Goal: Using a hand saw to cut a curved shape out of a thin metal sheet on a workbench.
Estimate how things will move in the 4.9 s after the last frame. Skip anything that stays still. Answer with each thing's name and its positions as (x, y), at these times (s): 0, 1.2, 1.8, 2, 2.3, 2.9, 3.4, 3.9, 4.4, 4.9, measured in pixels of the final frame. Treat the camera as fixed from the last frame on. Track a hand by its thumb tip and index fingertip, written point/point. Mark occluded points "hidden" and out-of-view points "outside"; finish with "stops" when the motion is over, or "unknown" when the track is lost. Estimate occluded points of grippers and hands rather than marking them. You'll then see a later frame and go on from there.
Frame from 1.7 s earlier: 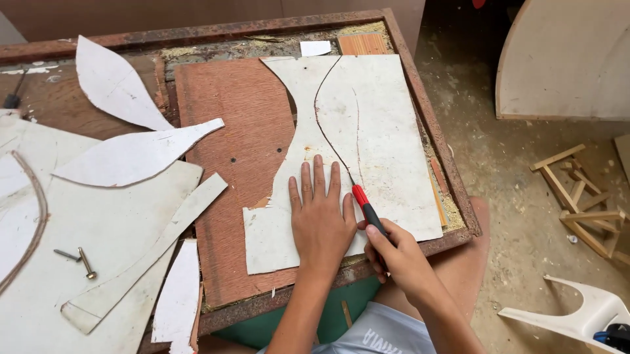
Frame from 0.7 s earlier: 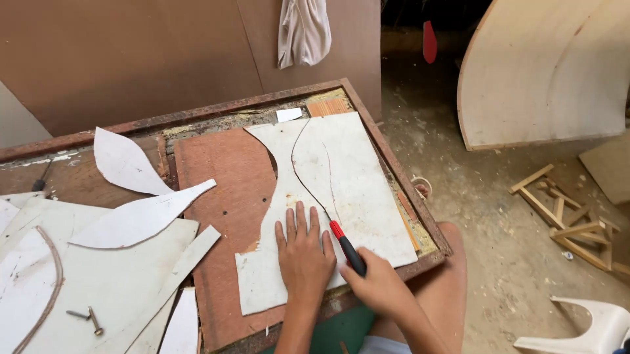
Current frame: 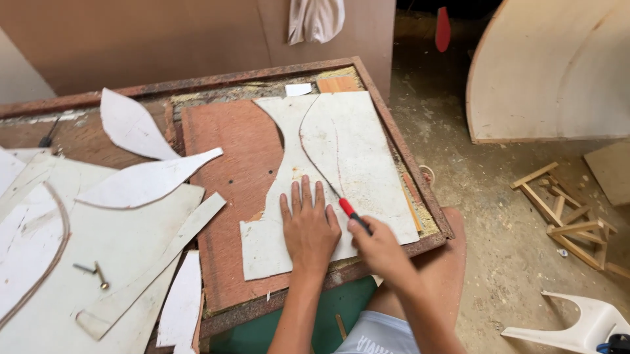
hand saw with red and black handle: (345, 205) (361, 224) (372, 245) (360, 260) (405, 211) (429, 146) (426, 163) stops
white sheet with curved cut line: (335, 182) (344, 182) (354, 184) (357, 189) (356, 189) (360, 188) (363, 194) (363, 202) stops
left hand: (330, 206)/(319, 181) (330, 205)/(310, 179) (323, 208)/(312, 181) (326, 208)/(314, 180) (317, 201)/(299, 177) (265, 194)/(266, 178) (271, 204)/(279, 189) (267, 205)/(280, 194) stops
right hand: (350, 220)/(347, 233) (375, 263)/(371, 251) (393, 304)/(392, 277) (371, 338)/(365, 319) (409, 284)/(407, 269) (425, 180)/(437, 167) (429, 183)/(435, 178) stops

